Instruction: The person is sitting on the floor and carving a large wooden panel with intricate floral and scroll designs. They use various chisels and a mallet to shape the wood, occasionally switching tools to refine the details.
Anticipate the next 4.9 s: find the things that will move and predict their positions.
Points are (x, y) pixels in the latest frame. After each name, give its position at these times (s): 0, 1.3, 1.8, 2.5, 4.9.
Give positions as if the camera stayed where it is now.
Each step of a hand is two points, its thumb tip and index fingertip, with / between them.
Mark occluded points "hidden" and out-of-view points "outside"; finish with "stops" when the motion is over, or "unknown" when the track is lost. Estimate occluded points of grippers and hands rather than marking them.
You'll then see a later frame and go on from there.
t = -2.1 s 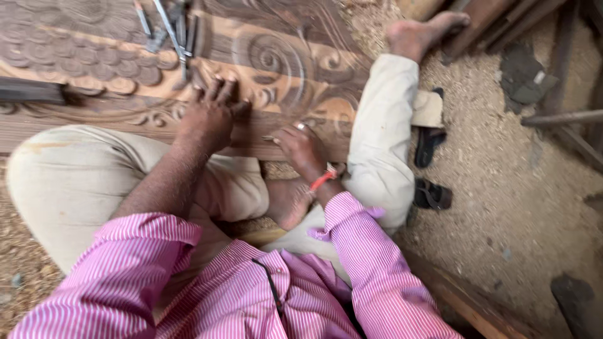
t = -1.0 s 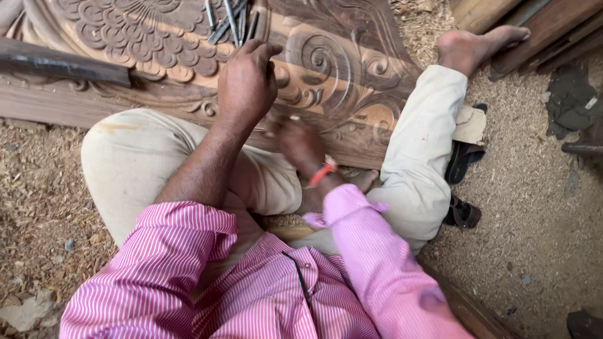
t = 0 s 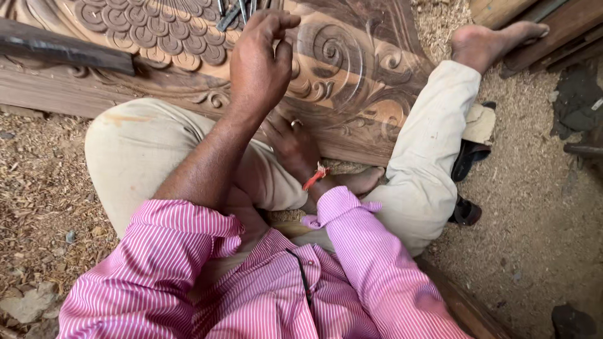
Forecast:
small folded piece of sandpaper: hidden hidden (280, 112) (274, 98) (263, 95)
left hand: (283, 42)/(291, 26) (294, 46)/(300, 34) (290, 43)/(297, 32) (256, 39)/(230, 5) outside/(225, 8)
right hand: (276, 138)/(267, 124) (277, 110)/(284, 96) (277, 112)/(288, 106) (269, 99)/(273, 87) (268, 100)/(272, 90)

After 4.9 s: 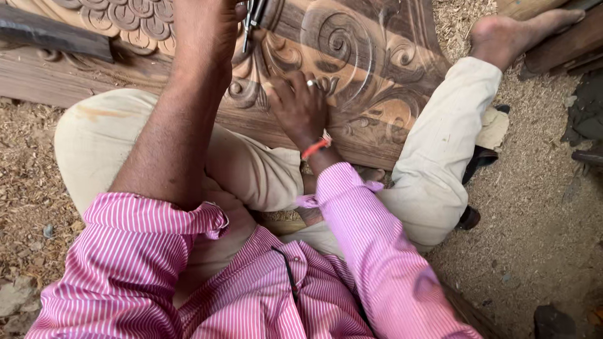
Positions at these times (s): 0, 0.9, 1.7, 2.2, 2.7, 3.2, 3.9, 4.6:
small folded piece of sandpaper: (268, 89) (277, 106) (284, 102) (295, 108) (294, 114) (288, 120) (289, 120) (283, 117)
left hand: outside outside outside outside outside outside/(253, 6) outside/(255, 18) outside/(254, 6)
right hand: (273, 95)/(278, 84) (279, 105)/(287, 98) (283, 103)/(288, 97) (297, 114)/(302, 105) (294, 121)/(297, 104) (291, 125)/(291, 108) (287, 128)/(291, 119) (283, 123)/(287, 109)

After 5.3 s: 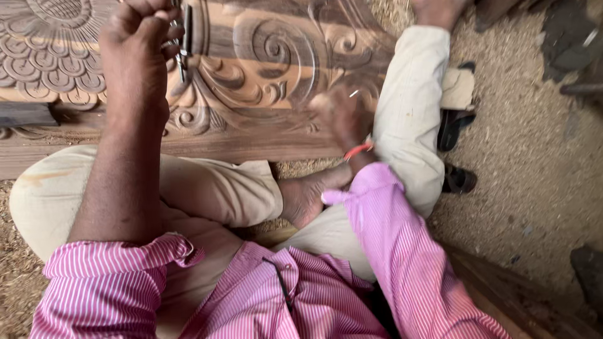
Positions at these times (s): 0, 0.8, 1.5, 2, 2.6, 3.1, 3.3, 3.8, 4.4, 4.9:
small folded piece of sandpaper: (314, 105) (320, 87) (325, 38) (303, 14) outside outside outside outside outside (236, 19)
left hand: (162, 25)/(163, 11) (179, 28)/(179, 11) (183, 22)/(182, 6) (186, 20)/(187, 4) (241, 87)/(237, 59) (238, 83)/(234, 55) (237, 87)/(235, 59) (238, 90)/(232, 62) (235, 98)/(226, 62) (230, 91)/(227, 58)
right hand: (317, 100)/(325, 94) (319, 89)/(327, 87) (323, 39)/(332, 42) (302, 10)/(312, 15) outside outside outside outside outside (241, 17)/outside

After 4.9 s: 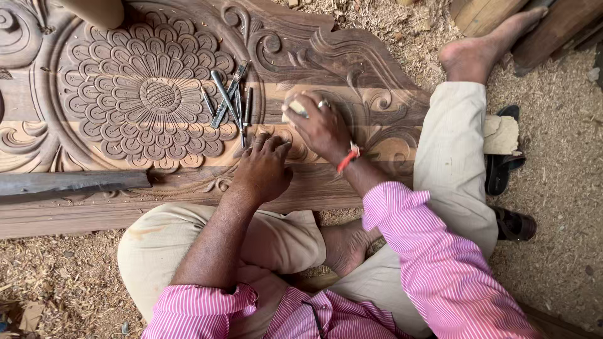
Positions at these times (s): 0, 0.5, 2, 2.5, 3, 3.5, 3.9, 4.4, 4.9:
small folded piece of sandpaper: (295, 109) (303, 100) (294, 103) (304, 131) (352, 122) (323, 104) (323, 92) (326, 94) (351, 136)
right hand: (299, 108)/(294, 90) (308, 115)/(292, 104) (286, 119)/(287, 106) (300, 143)/(296, 133) (352, 131)/(360, 129) (327, 101)/(326, 93) (330, 92)/(325, 86) (335, 96)/(331, 84) (348, 135)/(355, 129)

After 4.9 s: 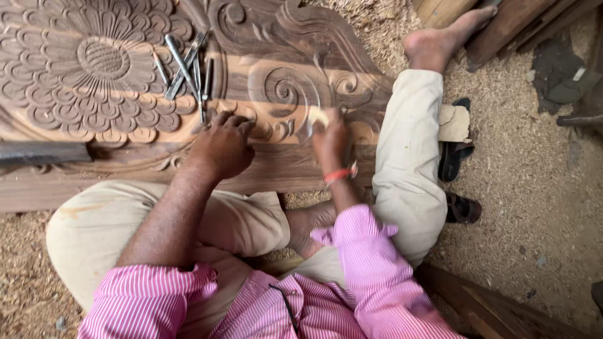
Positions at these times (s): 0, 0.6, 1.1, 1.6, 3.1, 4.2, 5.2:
small folded piece of sandpaper: (317, 118) (317, 134) (312, 151) (297, 150) (331, 36) (342, 42) (372, 73)
left hand: (249, 148)/(249, 119) (252, 149)/(255, 121) (299, 151)/(296, 143) (289, 141)/(291, 146) (301, 146)/(299, 129) (293, 126)/(276, 86) (294, 125)/(276, 85)
right hand: (314, 116)/(321, 110) (322, 130)/(318, 126) (320, 152)/(313, 137) (300, 162)/(310, 137) (334, 40)/(336, 32) (349, 46)/(350, 34) (376, 77)/(375, 66)

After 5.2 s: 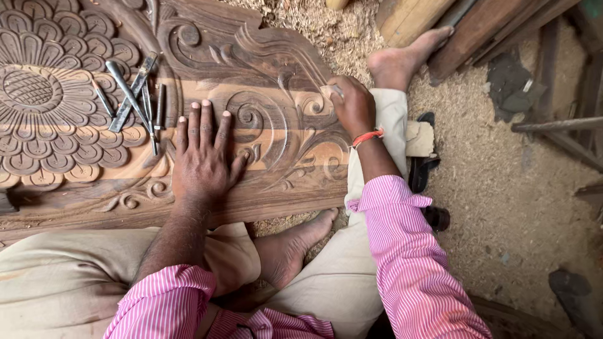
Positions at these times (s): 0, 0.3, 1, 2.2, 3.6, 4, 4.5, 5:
small folded piece of sandpaper: (330, 91) (338, 98) (351, 110) (334, 104) (304, 100) (304, 99) (300, 113) (304, 86)
left hand: (248, 153)/(225, 110) (250, 154)/(229, 112) (257, 155)/(233, 114) (251, 158)/(230, 117) (256, 158)/(236, 117) (257, 155)/(236, 113) (262, 153)/(242, 110) (257, 161)/(236, 118)
right hand: (335, 95)/(333, 85) (346, 104)/(339, 90) (355, 113)/(356, 101) (330, 101)/(332, 92) (286, 118)/(306, 109) (284, 122)/(310, 104) (284, 112)/(314, 98) (291, 102)/(308, 91)

